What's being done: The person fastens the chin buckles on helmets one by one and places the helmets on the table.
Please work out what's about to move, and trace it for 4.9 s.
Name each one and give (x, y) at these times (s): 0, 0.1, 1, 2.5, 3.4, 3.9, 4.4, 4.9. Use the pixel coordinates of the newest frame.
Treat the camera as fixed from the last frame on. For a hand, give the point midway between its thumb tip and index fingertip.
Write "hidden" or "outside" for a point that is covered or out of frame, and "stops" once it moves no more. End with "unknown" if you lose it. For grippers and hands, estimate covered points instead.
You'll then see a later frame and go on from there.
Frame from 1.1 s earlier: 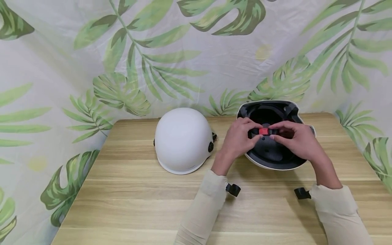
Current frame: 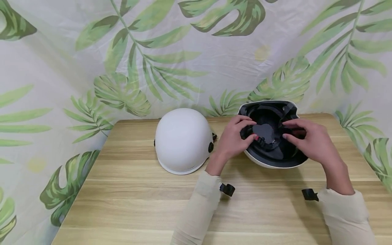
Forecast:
white helmet: (274, 134) (274, 134) (274, 134) (273, 133) (269, 131) (267, 131) (266, 130) (263, 132)
left hand: (248, 130) (245, 128) (237, 128) (238, 127) (237, 125) (240, 127) stops
right hand: (275, 130) (280, 129) (296, 128) (293, 131) (292, 133) (287, 137) (287, 138) (277, 146)

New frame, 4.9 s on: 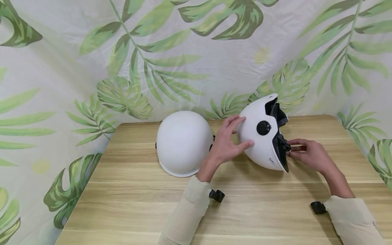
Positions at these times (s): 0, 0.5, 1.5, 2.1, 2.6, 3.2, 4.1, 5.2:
right hand: (278, 148) (277, 146) (284, 139) (275, 121) (263, 125) (262, 125) (268, 121) (278, 116)

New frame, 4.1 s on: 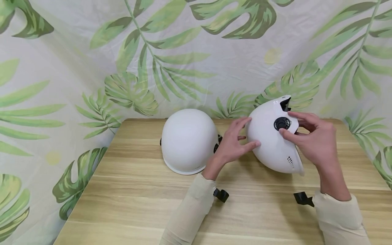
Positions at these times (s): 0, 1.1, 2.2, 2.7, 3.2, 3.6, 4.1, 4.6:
right hand: (276, 122) (287, 118) (290, 121) (292, 120) (298, 121) stops

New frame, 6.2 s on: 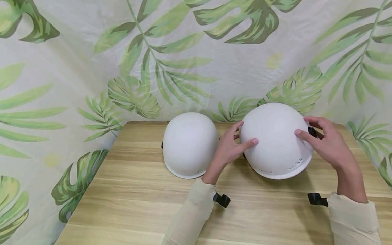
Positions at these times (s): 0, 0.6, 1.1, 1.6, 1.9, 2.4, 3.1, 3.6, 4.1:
left hand: (242, 129) (243, 131) (243, 132) (244, 132) (245, 135) (247, 137) stops
right hand: (291, 125) (288, 125) (284, 126) (286, 125) (286, 130) stops

